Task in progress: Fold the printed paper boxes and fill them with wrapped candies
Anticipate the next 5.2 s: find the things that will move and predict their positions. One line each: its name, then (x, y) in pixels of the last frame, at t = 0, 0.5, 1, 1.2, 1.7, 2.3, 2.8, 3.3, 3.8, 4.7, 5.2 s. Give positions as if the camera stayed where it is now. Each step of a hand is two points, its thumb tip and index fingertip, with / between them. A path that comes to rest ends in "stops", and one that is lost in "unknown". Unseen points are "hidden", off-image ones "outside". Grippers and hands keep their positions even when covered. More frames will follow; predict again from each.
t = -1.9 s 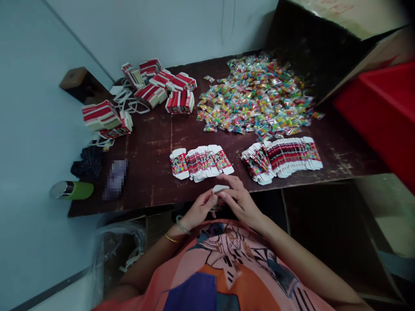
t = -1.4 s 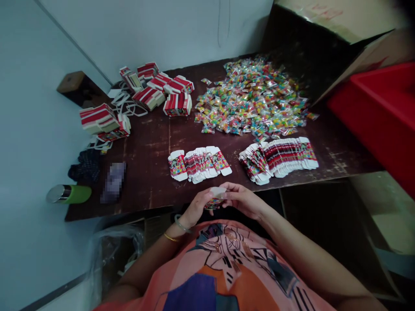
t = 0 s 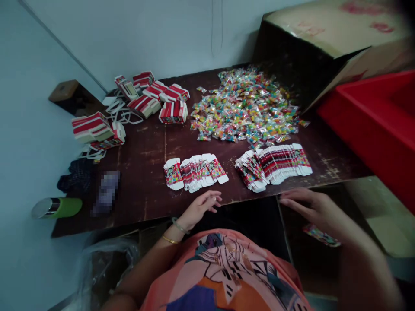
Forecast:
colorful printed paper box: (216, 169) (216, 174) (225, 215) (230, 218) (226, 220) (220, 226) (214, 224) (199, 225) (209, 195) (214, 204) (210, 204)
wrapped candy packet: hidden hidden hidden hidden hidden hidden hidden (229, 131) (214, 177) hidden hidden
left hand: (218, 198)/(224, 195) (206, 191)/(214, 187) (231, 222)/(231, 216) (233, 225)/(229, 219) (220, 214)/(218, 207) (216, 218)/(215, 205) (214, 225)/(216, 200) (193, 229)/(202, 221) (214, 203)/(213, 189) (213, 202)/(219, 200) (213, 201)/(218, 193)
right hand: (279, 203)/(275, 203) (223, 191)/(220, 190) (220, 214)/(222, 208) (226, 217)/(226, 216) (233, 207)/(233, 209) (219, 224)/(214, 216) (216, 222)/(207, 220) (228, 133)/(224, 129) (217, 177)/(217, 179) (216, 202)/(211, 196) (215, 197)/(207, 192)

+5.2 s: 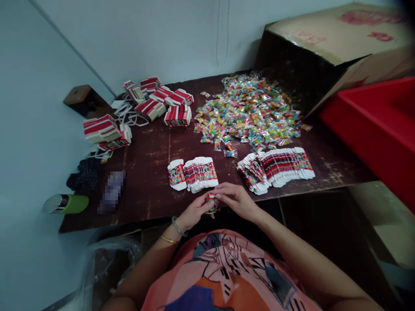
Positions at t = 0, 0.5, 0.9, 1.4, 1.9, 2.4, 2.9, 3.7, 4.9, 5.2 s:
colorful printed paper box: (212, 204) (291, 241) hidden hidden hidden hidden hidden hidden hidden hidden
colorful printed paper box: (209, 172) (209, 172) (202, 167) (211, 211) (219, 212) (219, 222) (212, 224) (213, 196) (220, 198) (219, 200)
left hand: (214, 202)/(220, 194) (208, 191)/(212, 191) (197, 192)/(205, 192) (218, 214)/(218, 210) (219, 206)/(215, 196) (219, 216)/(217, 200) (214, 224)/(216, 201) (217, 204)/(217, 193) (220, 204)/(224, 202) (217, 202)/(225, 196)
right hand: (216, 197)/(209, 193) (237, 204)/(231, 203) (208, 176)/(204, 174) (211, 202)/(211, 200) (227, 203)/(226, 198) (218, 218)/(217, 217) (215, 225)/(207, 220) (234, 188)/(231, 188) (219, 204)/(213, 200) (222, 200)/(214, 195)

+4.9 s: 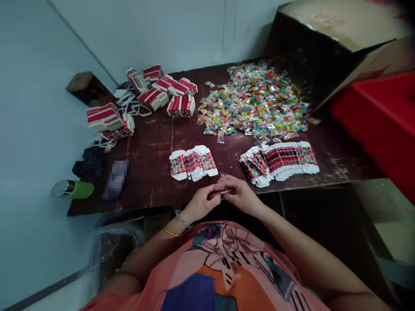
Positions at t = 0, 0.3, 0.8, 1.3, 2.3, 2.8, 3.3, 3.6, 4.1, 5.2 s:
colorful printed paper box: (220, 190) (220, 192) (277, 223) hidden hidden hidden hidden hidden hidden hidden
colorful printed paper box: (207, 162) (207, 162) (207, 162) (199, 170) (221, 206) (222, 216) (223, 212) (217, 218) (208, 184) (215, 197)
wrapped candy packet: (223, 178) (223, 178) (223, 178) (223, 178) (223, 178) (223, 178) (223, 178) (223, 178) (225, 193) hidden
left hand: (221, 195)/(225, 193) (218, 193)/(226, 188) (222, 197)/(228, 193) (197, 181)/(205, 180) (223, 201)/(218, 192) (221, 207)/(223, 191) (226, 219)/(229, 196) (221, 212)/(224, 191) (205, 195)/(202, 190) (217, 191)/(225, 193)
right hand: (220, 195)/(214, 191) (223, 191)/(215, 186) (255, 207)/(251, 208) (210, 187)/(207, 185) (230, 197)/(231, 197) (222, 206)/(220, 209) (226, 202)/(221, 203) (222, 210)/(213, 204) (231, 196)/(227, 192) (222, 193)/(216, 189)

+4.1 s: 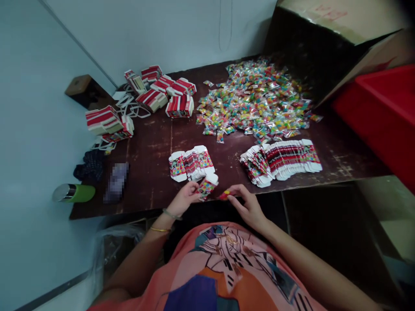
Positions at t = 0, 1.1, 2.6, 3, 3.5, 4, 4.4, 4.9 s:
colorful printed paper box: (207, 186) (214, 199) (217, 199) (215, 200) (211, 200) (324, 224) hidden hidden
colorful printed paper box: (204, 160) (204, 160) (204, 160) (204, 160) (204, 160) (204, 160) (199, 157) (212, 205)
left hand: (205, 197)/(202, 191) (217, 192)/(226, 194) (216, 188)/(226, 198) (217, 191)/(225, 195) (218, 195)/(225, 190) (206, 184)/(212, 184) (193, 182)/(201, 181) (222, 205)/(221, 201)
right hand: (232, 196)/(227, 193) (222, 194)/(215, 190) (223, 188)/(218, 185) (223, 194)/(216, 189) (221, 194)/(214, 187) (243, 186)/(237, 184) (206, 166)/(202, 163) (212, 198)/(213, 196)

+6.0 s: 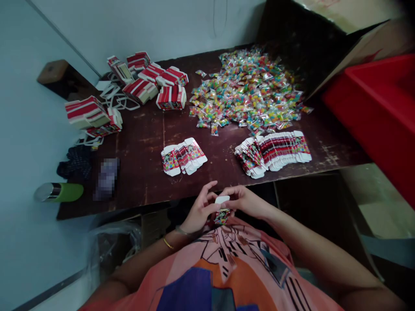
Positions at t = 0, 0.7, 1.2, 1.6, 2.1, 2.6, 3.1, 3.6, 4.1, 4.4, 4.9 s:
colorful printed paper box: (222, 212) (214, 213) (191, 198) (213, 180) (217, 189) (214, 183) (214, 183) (208, 191) (211, 188) (209, 196) (219, 195)
wrapped candy packet: (215, 130) (215, 130) (215, 152) (230, 180) (223, 177) hidden hidden hidden hidden hidden hidden
left hand: (220, 204)/(219, 185) (214, 208)/(216, 187) (191, 210)/(196, 199) (219, 191)/(218, 179) (224, 197)/(224, 186) (220, 190)/(221, 184) (211, 181)/(218, 179) (210, 189)/(215, 185) (214, 191)/(218, 182) (215, 195)/(221, 190) (222, 191)/(227, 185)
right hand: (220, 206)/(219, 205) (215, 204)/(209, 206) (210, 168)/(209, 155) (234, 182)/(232, 173) (228, 173)/(224, 170) (222, 187)/(217, 183) (223, 184)/(219, 182) (212, 193)/(203, 188) (214, 186)/(211, 181) (216, 191)/(211, 186) (224, 187)/(217, 183)

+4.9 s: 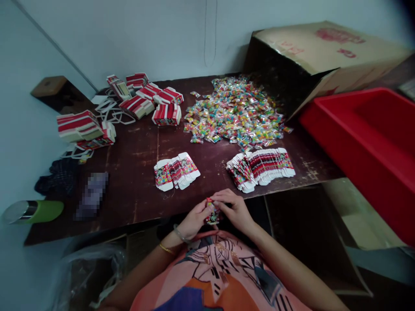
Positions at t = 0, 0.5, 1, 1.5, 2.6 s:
colorful printed paper box: (189, 167) (189, 167) (187, 171) (182, 203) (210, 218)
left hand: (215, 207)/(220, 201) (195, 193)/(200, 190) (186, 198)/(191, 196) (183, 196)/(191, 191) (210, 211)/(207, 203)
right hand: (217, 203)/(211, 199) (236, 195)/(231, 190) (196, 178)/(191, 176) (196, 203)/(191, 201) (220, 205)/(218, 206)

